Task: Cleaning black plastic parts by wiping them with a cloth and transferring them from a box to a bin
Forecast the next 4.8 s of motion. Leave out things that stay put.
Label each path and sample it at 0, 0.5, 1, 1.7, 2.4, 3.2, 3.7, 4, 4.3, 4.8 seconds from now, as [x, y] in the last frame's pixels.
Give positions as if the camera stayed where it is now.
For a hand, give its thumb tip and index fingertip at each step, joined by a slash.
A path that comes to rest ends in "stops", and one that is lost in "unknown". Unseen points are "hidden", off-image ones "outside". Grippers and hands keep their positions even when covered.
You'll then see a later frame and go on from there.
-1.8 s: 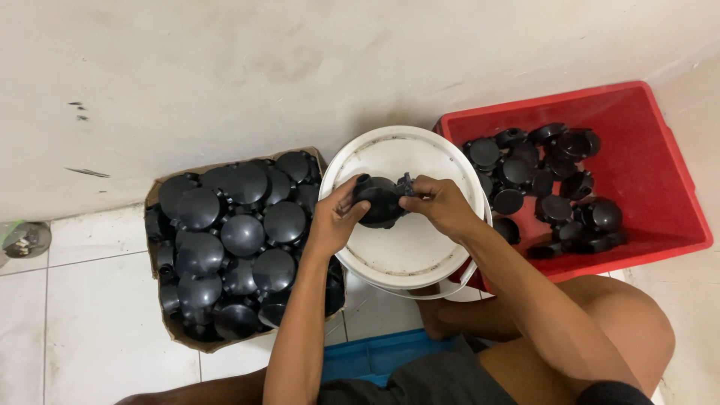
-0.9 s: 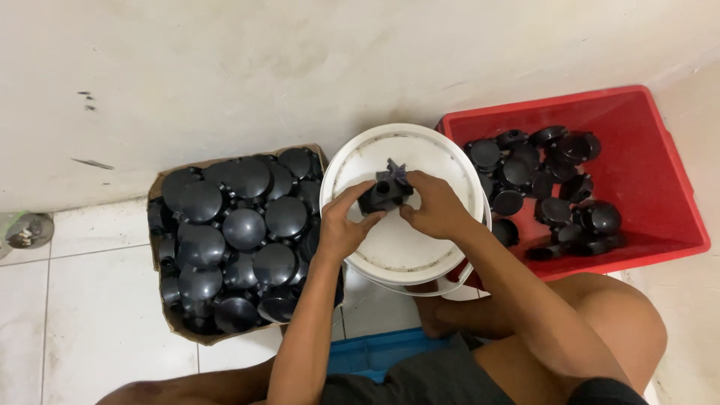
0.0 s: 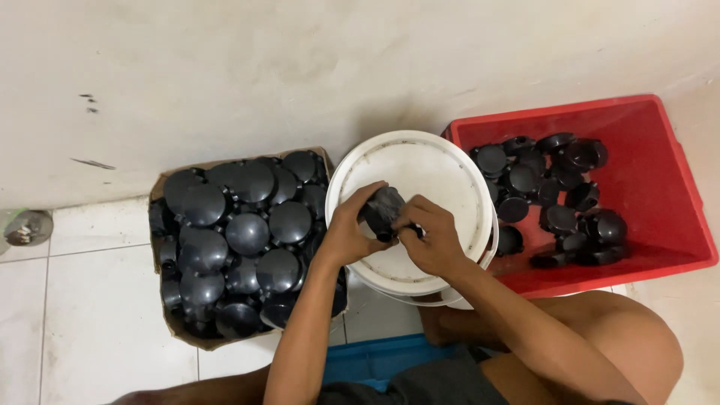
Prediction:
round black plastic junction box: [379, 214] [382, 213] [382, 217] [373, 199] [357, 170] [303, 159] [302, 164] [301, 166] [300, 164] [303, 174]
blue patterned cloth: [388, 206] [395, 185] [392, 183] [424, 207] [441, 190] stops
left hand: [395, 241]/[385, 183] [393, 241]/[387, 183] [393, 247]/[388, 184] [385, 223]/[356, 172] [341, 189]/[331, 167] [298, 167]/[277, 163] [303, 171]/[288, 174] [299, 177]/[282, 171] [290, 179]/[275, 171] [276, 183]/[278, 187]
right hand: [403, 224]/[396, 229] [410, 203]/[392, 193] [404, 194]/[390, 189] [446, 198]/[430, 184] [371, 181]/[379, 157] [314, 161]/[306, 140] [316, 169]/[304, 150] [316, 175]/[305, 156] [321, 170]/[323, 164] [313, 166]/[327, 160]

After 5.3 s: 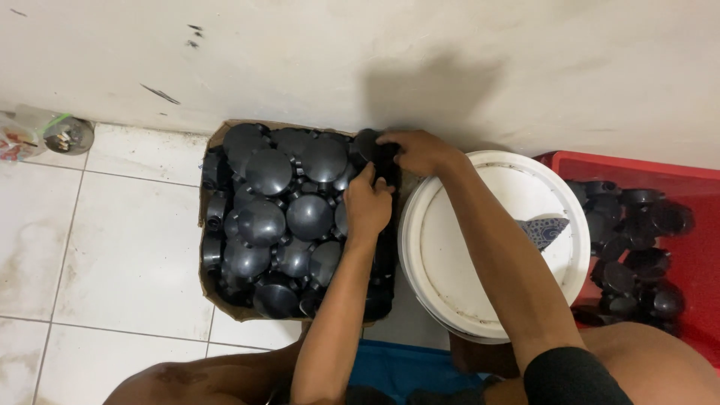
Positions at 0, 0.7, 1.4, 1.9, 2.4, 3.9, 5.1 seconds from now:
blue patterned cloth: [542, 232] [542, 232] [542, 232] [542, 232] [542, 232] [542, 232] [498, 229]
round black plastic junction box: hidden hidden hidden hidden hidden [688, 257] [476, 219]
left hand: [380, 178]/[370, 164] [394, 177]/[404, 190] [675, 258]/[656, 275] [590, 282]/[592, 273] [574, 242]/[555, 245] [649, 240]/[637, 219] [482, 246]/[452, 195]
right hand: [396, 157]/[377, 137] [431, 141]/[426, 133] [713, 272]/outside [638, 282]/[637, 276] [557, 243]/[560, 222] outside [506, 233]/[504, 218]

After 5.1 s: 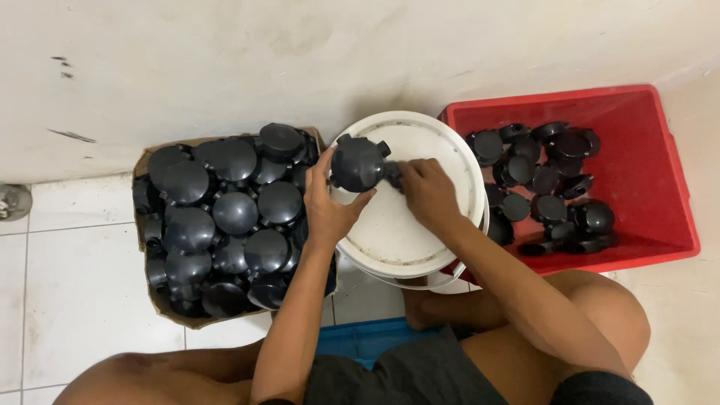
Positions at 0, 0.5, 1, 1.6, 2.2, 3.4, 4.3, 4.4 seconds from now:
blue patterned cloth: [393, 173] [445, 184] [408, 188] [445, 176] [407, 145] [391, 210] [408, 217] [410, 237]
round black plastic junction box: [358, 164] [380, 174] [370, 171] [382, 175] [363, 152] [361, 158] stops
left hand: [373, 188]/[329, 148] [382, 204]/[367, 152] [402, 196]/[397, 202] [393, 201]/[374, 146] [379, 179]/[340, 128] [378, 184]/[338, 131] [378, 188]/[344, 133] [378, 190]/[344, 133]
right hand: [404, 177]/[400, 165] [455, 177]/[449, 175] [432, 182]/[434, 181] [480, 168]/[476, 157] [391, 179]/[384, 179] [391, 231]/[370, 227] [414, 242]/[391, 241] [423, 260]/[396, 259]

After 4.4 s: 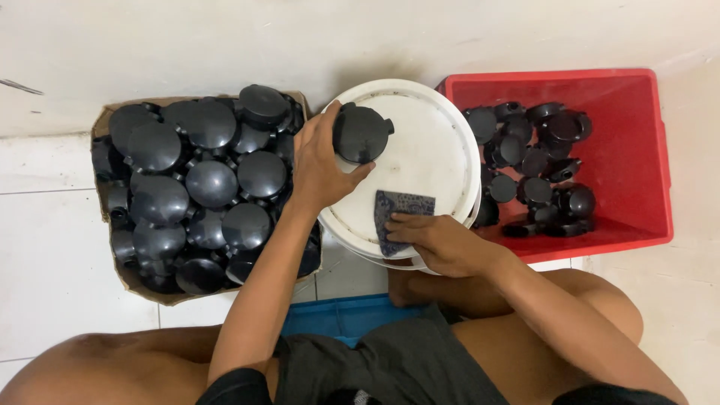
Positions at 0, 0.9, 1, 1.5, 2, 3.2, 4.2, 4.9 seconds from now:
blue patterned cloth: [402, 218] [426, 221] [410, 232] [429, 158] [458, 168] [375, 125] [369, 125] [365, 127]
round black plastic junction box: [360, 134] [362, 134] [365, 141] [377, 148] stops
left hand: [370, 167]/[336, 101] [369, 167]/[339, 106] [372, 171]/[348, 109] [457, 219]/[463, 157] [415, 163]/[408, 97] [355, 139]/[358, 134] [348, 139]/[351, 135] [344, 139]/[348, 135]
right hand: [415, 243]/[387, 242] [414, 251]/[413, 234] [418, 225]/[398, 220] [449, 155]/[438, 142] [490, 160]/[474, 143] [388, 279]/[368, 226] [416, 264]/[411, 246] [411, 256]/[413, 254]

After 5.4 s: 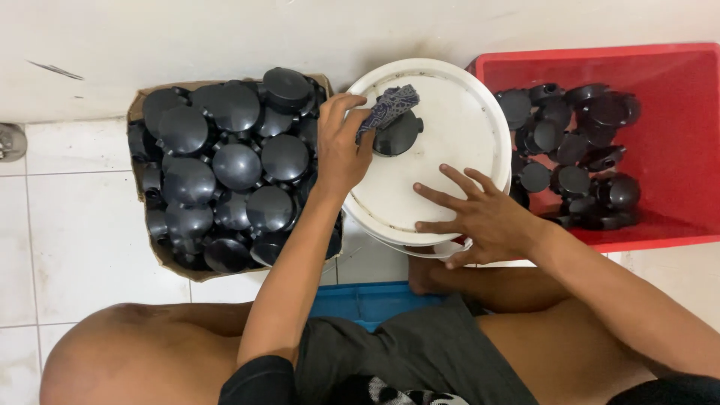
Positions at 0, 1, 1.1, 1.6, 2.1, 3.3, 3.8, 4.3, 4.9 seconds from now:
blue patterned cloth: [389, 108] [436, 215] [416, 221] [411, 195] [446, 174] [424, 180] [479, 98] [390, 200] [383, 196]
round black plastic junction box: [396, 132] [396, 132] [396, 132] [396, 132] [396, 132] [396, 132] [397, 118] [370, 106] [373, 111]
left hand: [368, 122]/[371, 118] [393, 149]/[391, 137] [389, 146]/[387, 135] [383, 145]/[379, 141] [382, 143]/[380, 144] [425, 191]/[430, 169] [394, 149]/[373, 83] [383, 134]/[327, 79] [389, 144]/[336, 87]
right hand: [446, 268]/[417, 230] [452, 231]/[446, 230] [427, 237]/[412, 234] [432, 197]/[404, 188] [471, 178]/[455, 178] [480, 177]/[497, 118] [492, 120]/[490, 94] [416, 214]/[386, 198] [397, 214]/[372, 204]

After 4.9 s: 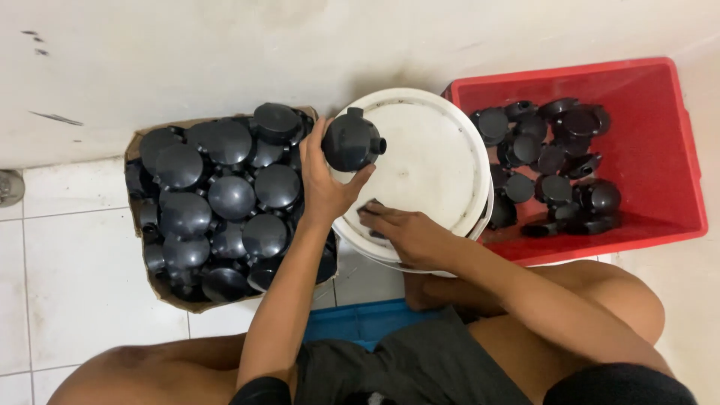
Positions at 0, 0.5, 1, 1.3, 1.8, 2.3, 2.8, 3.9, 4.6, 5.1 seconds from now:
blue patterned cloth: [372, 216] [422, 181] [496, 180] [426, 160] [429, 153] [398, 159] [391, 162] [396, 168] [394, 144] [409, 156]
round black plastic junction box: [351, 142] [368, 151] [385, 169] [395, 179] [395, 185] [387, 182] [384, 180] [383, 176] [379, 178] [392, 176]
left hand: [374, 167]/[321, 119] [383, 177]/[348, 124] [391, 199]/[375, 133] [394, 218]/[391, 137] [394, 217]/[382, 132] [390, 209]/[368, 124] [386, 203]/[370, 125] [395, 203]/[385, 152] [385, 197]/[381, 175] [389, 196]/[378, 167]
right hand: [387, 232]/[362, 224] [432, 217]/[413, 190] [528, 180]/[516, 175] [446, 177]/[447, 163] [454, 170]/[440, 146] [385, 205]/[397, 160] [373, 214]/[382, 165] [403, 181]/[394, 158] [383, 187]/[381, 154] [429, 160]/[416, 143]

